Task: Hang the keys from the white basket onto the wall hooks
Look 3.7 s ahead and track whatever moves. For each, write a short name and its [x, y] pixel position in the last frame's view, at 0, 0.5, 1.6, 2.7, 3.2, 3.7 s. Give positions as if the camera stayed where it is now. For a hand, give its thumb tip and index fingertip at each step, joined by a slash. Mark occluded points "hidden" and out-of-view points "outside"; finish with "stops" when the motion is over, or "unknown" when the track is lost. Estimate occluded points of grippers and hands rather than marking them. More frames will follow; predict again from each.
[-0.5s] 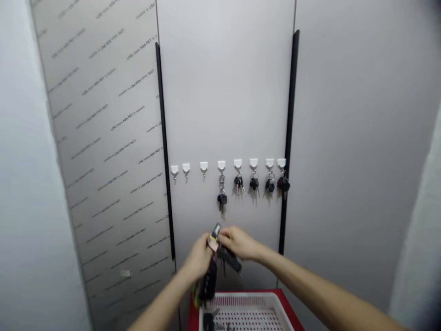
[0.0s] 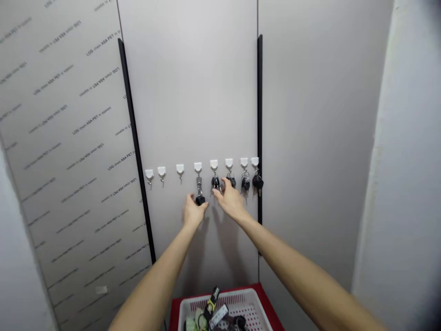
black keys with metal clip: [200, 198] [197, 165] hidden hidden hidden hidden
bunch of black-headed keys: [216, 184] [214, 167] hidden hidden hidden hidden
bunch of black-headed keys: [245, 184] hidden [250, 167] hidden hidden hidden
keys with round black fob: [258, 182] [258, 182] hidden [240, 192] hidden hidden
left hand: [206, 203]/[194, 195] [198, 163]/[198, 165] unknown
right hand: [216, 190]/[221, 179] [220, 156]/[218, 160] [252, 165]/[252, 168] [249, 190]/[249, 195] [247, 289]/[246, 297] [245, 212]/[247, 243]

